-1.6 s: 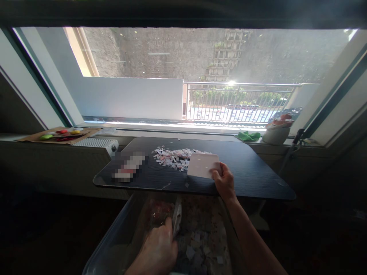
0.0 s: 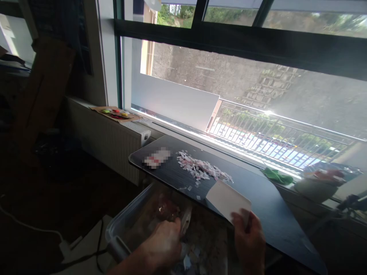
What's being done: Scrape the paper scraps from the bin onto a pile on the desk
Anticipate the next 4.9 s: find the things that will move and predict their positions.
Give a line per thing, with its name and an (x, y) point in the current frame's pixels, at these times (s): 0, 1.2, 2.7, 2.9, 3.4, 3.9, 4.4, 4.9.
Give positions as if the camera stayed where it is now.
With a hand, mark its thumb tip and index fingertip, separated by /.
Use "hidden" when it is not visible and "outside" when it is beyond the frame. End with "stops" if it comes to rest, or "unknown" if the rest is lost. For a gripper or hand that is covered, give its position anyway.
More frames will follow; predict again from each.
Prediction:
white rectangular scraper card: (228, 202) (216, 180) (205, 184) (206, 185) (203, 185) (201, 186) (218, 175) (215, 178)
left hand: (175, 244)/(178, 233) (177, 243)/(177, 230) (176, 243)/(176, 229) (177, 242)/(176, 230) (176, 242)/(176, 230) (176, 242)/(176, 228) (172, 243)/(174, 223) (171, 240)/(173, 222)
right hand: (234, 213)/(240, 210) (222, 188)/(223, 184) (217, 191)/(217, 184) (216, 190)/(216, 184) (215, 190)/(214, 183) (214, 191)/(213, 184) (228, 182)/(228, 178) (227, 185)/(226, 180)

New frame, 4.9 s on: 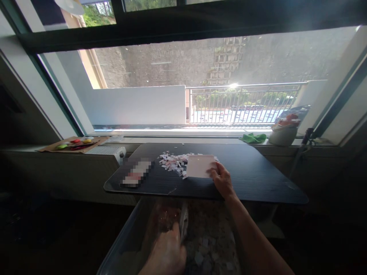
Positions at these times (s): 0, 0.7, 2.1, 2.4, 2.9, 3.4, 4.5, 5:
white rectangular scraper card: (201, 167) (206, 167) (200, 169) (202, 167) (205, 170) (202, 174) (201, 176) (200, 176)
left hand: (179, 248)/(176, 228) (178, 248)/(177, 231) (178, 247)/(178, 234) (178, 248)/(178, 233) (177, 247)/(178, 234) (177, 248)/(177, 233) (177, 247)/(177, 235) (178, 248)/(177, 232)

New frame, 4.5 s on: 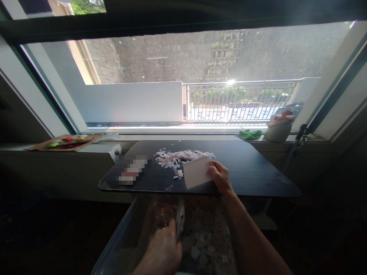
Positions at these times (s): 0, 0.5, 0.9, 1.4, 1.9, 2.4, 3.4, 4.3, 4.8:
white rectangular scraper card: (197, 173) (197, 173) (200, 161) (198, 163) (198, 163) (198, 164) (197, 164) (200, 165) (194, 169)

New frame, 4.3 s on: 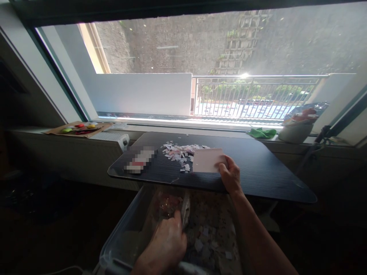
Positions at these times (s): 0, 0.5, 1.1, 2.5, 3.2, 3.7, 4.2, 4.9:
white rectangular scraper card: (208, 160) (201, 164) (201, 161) (197, 165) (199, 160) (199, 165) (194, 162) hidden
right hand: (220, 164)/(218, 157) (213, 166)/(211, 159) (211, 164)/(211, 158) (209, 167)/(208, 160) (210, 164)/(209, 157) (213, 165)/(210, 158) (208, 163)/(204, 155) unknown

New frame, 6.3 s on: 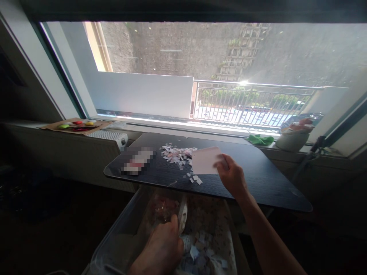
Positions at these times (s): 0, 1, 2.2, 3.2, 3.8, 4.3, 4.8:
white rectangular scraper card: (206, 161) (194, 166) (186, 174) (212, 165) (204, 167) (211, 162) (210, 161)
right hand: (219, 163)/(218, 155) (206, 169)/(205, 162) (199, 177)/(197, 169) (224, 170)/(222, 164) (217, 171)/(215, 164) (221, 167)/(220, 161) (221, 167)/(220, 161)

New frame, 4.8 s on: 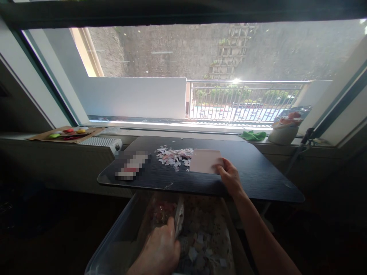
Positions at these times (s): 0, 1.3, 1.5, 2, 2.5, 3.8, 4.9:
white rectangular scraper card: (205, 161) (200, 173) (202, 166) (196, 160) (199, 158) (209, 164) (205, 169)
right hand: (216, 166)/(215, 160) (214, 169)/(209, 164) (215, 166)/(211, 162) (206, 160)/(204, 155) (209, 158)/(206, 153) (222, 163)/(218, 160) (219, 165)/(214, 163)

